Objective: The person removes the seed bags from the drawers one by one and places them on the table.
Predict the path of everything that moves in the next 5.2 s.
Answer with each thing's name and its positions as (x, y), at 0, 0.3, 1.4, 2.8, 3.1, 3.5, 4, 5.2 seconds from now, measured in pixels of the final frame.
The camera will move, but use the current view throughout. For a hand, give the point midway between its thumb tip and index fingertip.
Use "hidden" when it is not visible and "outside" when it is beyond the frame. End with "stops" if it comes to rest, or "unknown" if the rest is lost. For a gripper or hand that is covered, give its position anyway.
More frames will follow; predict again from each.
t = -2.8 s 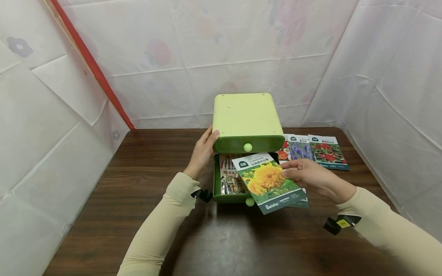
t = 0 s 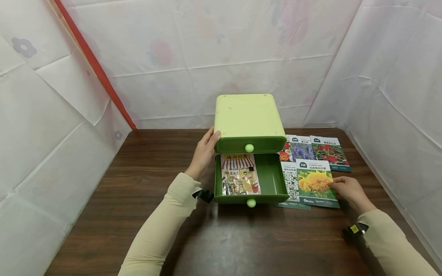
right hand: (326, 184) (326, 186) (326, 167) (254, 165) (247, 167) (244, 171) (242, 172) (246, 162)

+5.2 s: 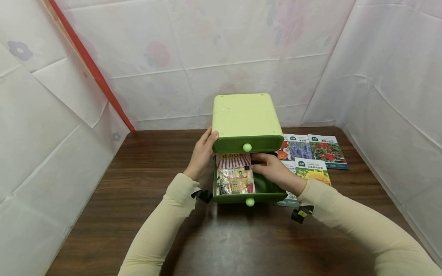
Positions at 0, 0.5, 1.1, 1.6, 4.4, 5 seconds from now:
pink packet with striped awning picture: (235, 174) (235, 174) (238, 172) (250, 173) (336, 181) (336, 181)
right hand: (244, 161) (245, 168) (248, 164) (261, 165) (349, 184) (350, 184)

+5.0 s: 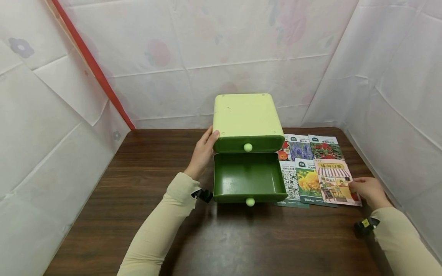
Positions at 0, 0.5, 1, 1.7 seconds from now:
right hand: (351, 185) (349, 187) (341, 167) (298, 152)

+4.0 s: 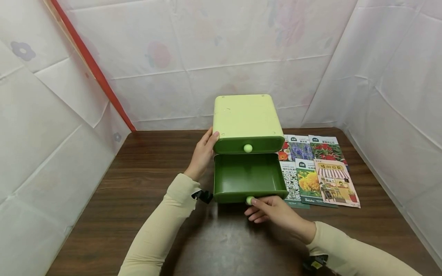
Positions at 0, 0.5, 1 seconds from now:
green drawer with round knob: (250, 179) (250, 175) (249, 168)
right hand: (243, 205) (243, 195) (241, 180)

